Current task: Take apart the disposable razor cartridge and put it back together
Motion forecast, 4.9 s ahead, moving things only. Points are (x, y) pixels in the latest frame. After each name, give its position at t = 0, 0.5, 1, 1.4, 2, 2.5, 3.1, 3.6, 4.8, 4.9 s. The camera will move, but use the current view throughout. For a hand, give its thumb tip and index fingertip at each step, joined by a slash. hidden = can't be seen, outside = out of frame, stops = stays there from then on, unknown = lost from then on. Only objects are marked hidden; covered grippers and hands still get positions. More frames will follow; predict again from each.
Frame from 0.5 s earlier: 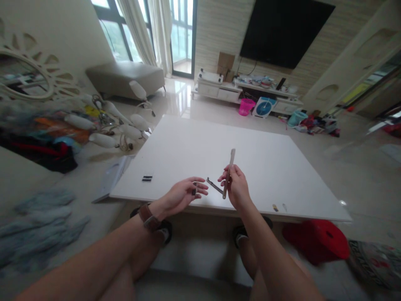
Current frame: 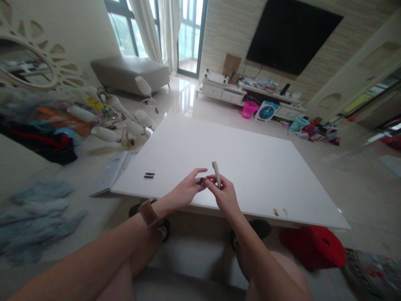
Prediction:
green and black razor cartridge: (201, 181) (205, 185) (210, 182) (204, 174) stops
beige toothbrush: (219, 180) (222, 179) (226, 178) (219, 181) (222, 179) (218, 184) (223, 180) (215, 185) (220, 185) (217, 190)
left hand: (209, 184)/(209, 172) (209, 190)/(210, 176) (210, 185)/(210, 185) (202, 177)/(203, 177) (203, 179)/(204, 179) stops
right hand: (206, 181)/(205, 180) (209, 181)/(211, 181) (216, 177)/(215, 178) (215, 182)/(213, 188) (219, 180)/(216, 186) (218, 181)/(216, 189) (221, 179)/(218, 186) (214, 184)/(215, 195) (218, 185)/(219, 196) (217, 187)/(218, 199)

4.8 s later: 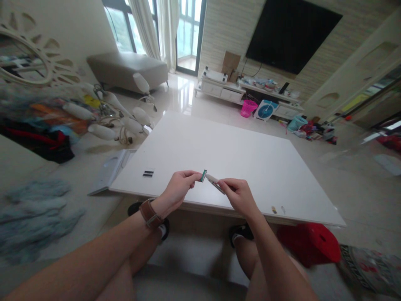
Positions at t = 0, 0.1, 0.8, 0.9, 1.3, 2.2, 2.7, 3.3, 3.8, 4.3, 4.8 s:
right hand: (218, 182)/(218, 194) (216, 185)/(218, 196) (216, 185)/(216, 195) (215, 185)/(217, 195) (220, 181)/(219, 189) (219, 182)/(217, 190) (218, 181)/(213, 187) (218, 182)/(214, 189) (216, 186)/(214, 194) (220, 181)/(216, 188) (216, 182)/(211, 189)

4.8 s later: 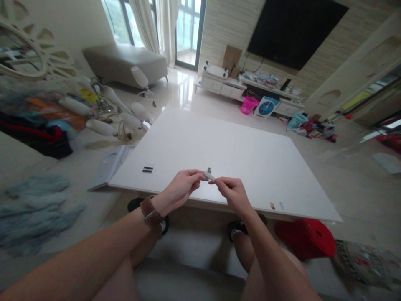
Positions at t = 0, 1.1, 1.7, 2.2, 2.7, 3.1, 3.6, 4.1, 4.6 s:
beige toothbrush: (217, 181) (220, 181) (217, 182) (226, 176) (227, 176) (220, 180) (224, 176) (222, 178) (217, 183)
right hand: (216, 179)/(211, 186) (219, 178)/(217, 187) (216, 180)/(213, 189) (225, 173)/(217, 182) (225, 173)/(218, 183) (218, 179)/(215, 188) (221, 176)/(217, 184) (220, 178)/(215, 185) (218, 179)/(215, 189)

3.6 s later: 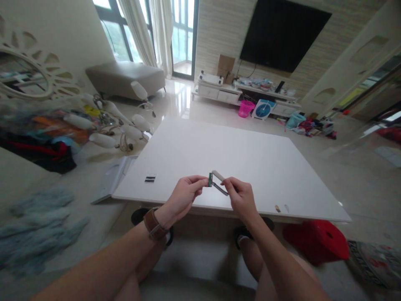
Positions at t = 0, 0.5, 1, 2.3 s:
beige toothbrush: (225, 181) (224, 183) (218, 189) (227, 183)

